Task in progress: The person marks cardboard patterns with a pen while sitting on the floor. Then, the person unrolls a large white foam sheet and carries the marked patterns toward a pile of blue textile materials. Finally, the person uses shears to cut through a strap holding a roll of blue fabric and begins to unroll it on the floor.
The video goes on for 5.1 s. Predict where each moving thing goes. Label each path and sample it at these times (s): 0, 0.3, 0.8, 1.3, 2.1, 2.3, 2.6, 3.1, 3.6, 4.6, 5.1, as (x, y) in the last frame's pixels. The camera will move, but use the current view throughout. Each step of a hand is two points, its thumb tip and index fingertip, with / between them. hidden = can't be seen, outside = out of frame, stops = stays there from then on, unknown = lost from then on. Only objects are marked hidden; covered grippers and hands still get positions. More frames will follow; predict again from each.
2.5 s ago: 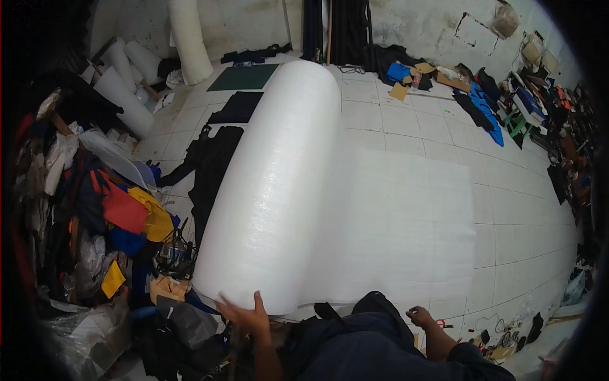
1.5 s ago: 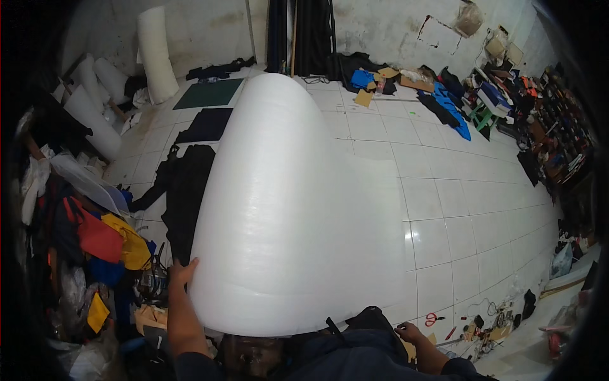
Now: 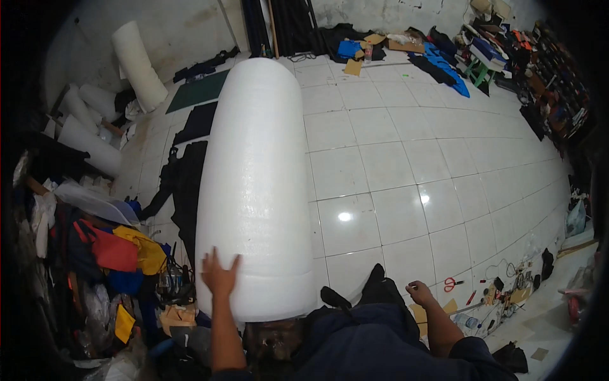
large white foam roll: (257, 189) (252, 191) (252, 193) (253, 193) (254, 107) stops
left hand: (239, 258)/(212, 246) (237, 259)/(206, 243) (233, 266)/(205, 259) (229, 265)/(201, 256) (229, 261)/(204, 254) (268, 246)/(248, 238) (325, 240)/(316, 243) (341, 192)/(334, 191) (447, 118)/(442, 117) (518, 142)/(513, 140) (518, 167)/(512, 165)
right hand: (405, 284)/(408, 284) (404, 287)/(407, 287) (408, 293)/(412, 292) (402, 279)/(406, 276) (408, 290)/(410, 291) (415, 283)/(416, 285) (452, 255)/(451, 258) (458, 261)/(456, 267) (457, 254)/(452, 261) (506, 238)/(504, 240) (552, 241)/(552, 242)

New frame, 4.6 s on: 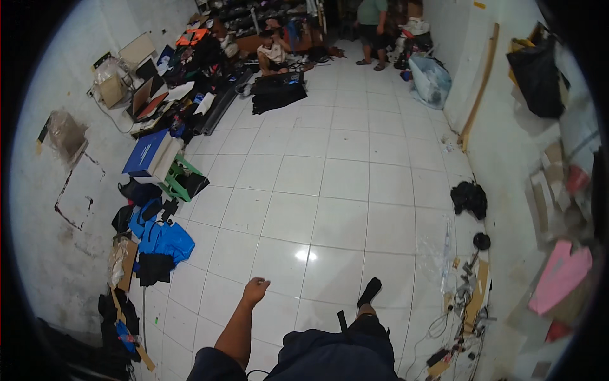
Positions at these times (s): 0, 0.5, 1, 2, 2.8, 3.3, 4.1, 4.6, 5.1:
left hand: (267, 280)/(261, 279) (313, 279)/(303, 288) (335, 148)/(329, 153) (372, 100)/(367, 104) (396, 104)/(391, 109) (387, 78)/(386, 82) (404, 78)/(403, 84) (405, 87)/(405, 92) (406, 81)/(405, 86)
right hand: (391, 370)/(391, 373) (465, 227)/(466, 226) (430, 246)/(429, 246) (442, 147)/(441, 152) (456, 97)/(456, 99) (444, 99)/(445, 102) (433, 77)/(433, 81) (433, 81)/(434, 84) (432, 77)/(432, 79)

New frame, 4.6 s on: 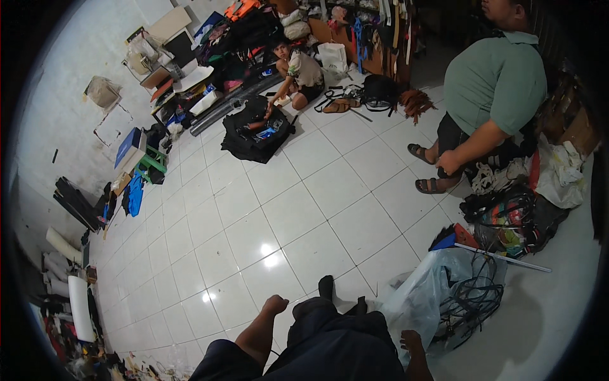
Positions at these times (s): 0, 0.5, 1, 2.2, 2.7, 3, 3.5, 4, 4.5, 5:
left hand: (288, 299)/(282, 301) (301, 297)/(297, 296) (295, 298)/(289, 301) (280, 247)/(275, 248) (327, 219)/(325, 222) (349, 207)/(347, 209) (365, 143)/(364, 144) (388, 147)/(385, 153) (404, 143)/(395, 152) (417, 159)/(409, 169)
right hand: (401, 330)/(401, 330) (408, 324)/(408, 325) (404, 320)/(404, 322) (375, 310)/(373, 316) (418, 282)/(418, 285) (455, 251)/(455, 255) (459, 200)/(458, 198) (478, 156)/(479, 163) (488, 139)/(492, 142) (493, 141)/(494, 148)

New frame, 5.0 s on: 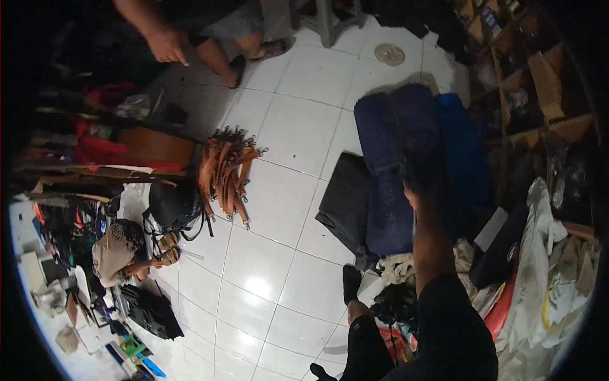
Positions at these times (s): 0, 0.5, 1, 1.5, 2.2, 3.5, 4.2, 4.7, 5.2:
folded navy fabric bundle: (402, 170) (355, 221) (346, 239) (286, 325) (236, 326) (193, 368) outside outside outside
gray fabric strap: (402, 167) (361, 207) (339, 244) (267, 350) (226, 348) (189, 378) outside outside outside
right hand: (401, 174)/(408, 176) (375, 214)/(386, 208) (363, 236)/(373, 224) (292, 339)/(305, 327) (248, 348)/(255, 338) (193, 378)/(192, 372) outside outside outside

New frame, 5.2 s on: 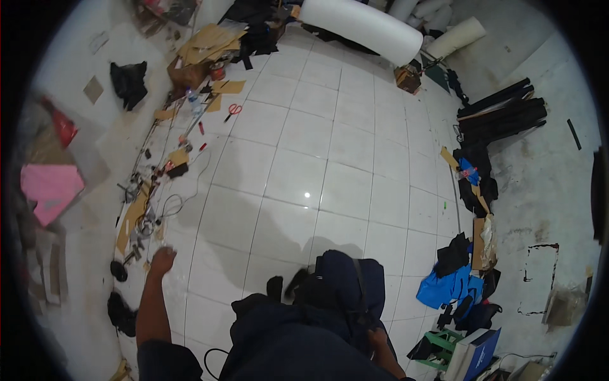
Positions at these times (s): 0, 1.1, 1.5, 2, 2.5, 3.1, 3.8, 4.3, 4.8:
folded navy fabric bundle: (352, 295) (378, 129) (339, 97) (321, 104) (329, 102) stops
orange-handled shears: (233, 112) (233, 112) (233, 112) (233, 112) (218, 115) (242, 94) (349, 88) (352, 100) (346, 98)
gray fabric strap: (363, 303) (379, 112) (348, 80) (320, 87) (334, 90) stops
left hand: (166, 253)/(162, 249) (294, 101)/(292, 105) (338, 116)/(335, 120) (296, 104)/(293, 106) (219, 120)/(216, 119) (240, 104)/(236, 94) (337, 99)/(345, 93) (334, 102)/(331, 97) (335, 100)/(332, 101)
right hand: (362, 325)/(367, 327) (389, 120)/(394, 123) (365, 87)/(369, 89) (333, 92)/(335, 89) (356, 95)/(357, 94) (334, 98)/(335, 99) (347, 91)/(341, 91) (348, 100)/(352, 105) (348, 96)/(345, 106)

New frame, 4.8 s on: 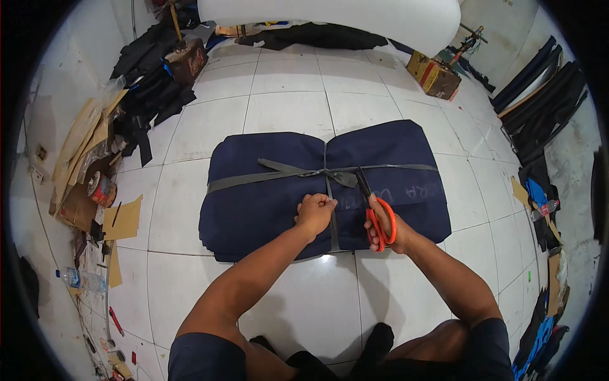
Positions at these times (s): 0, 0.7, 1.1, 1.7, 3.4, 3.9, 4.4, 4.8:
orange-handled shears: (375, 210) (377, 214) (371, 220) (405, 302) (381, 277) stops
gray fabric strap: (325, 172) (326, 174) (336, 227) (237, 279) (252, 310) (282, 254) (372, 82) (408, 210)
left hand: (335, 201)/(328, 202) (332, 201)/(330, 204) (335, 212)/(331, 215) (182, 298)/(184, 295) (199, 349)/(195, 334) unknown
right hand: (374, 190)/(371, 224) (369, 215)/(394, 233) (357, 224)/(382, 236) (401, 312)/(409, 301) (355, 270)/(354, 260) unknown

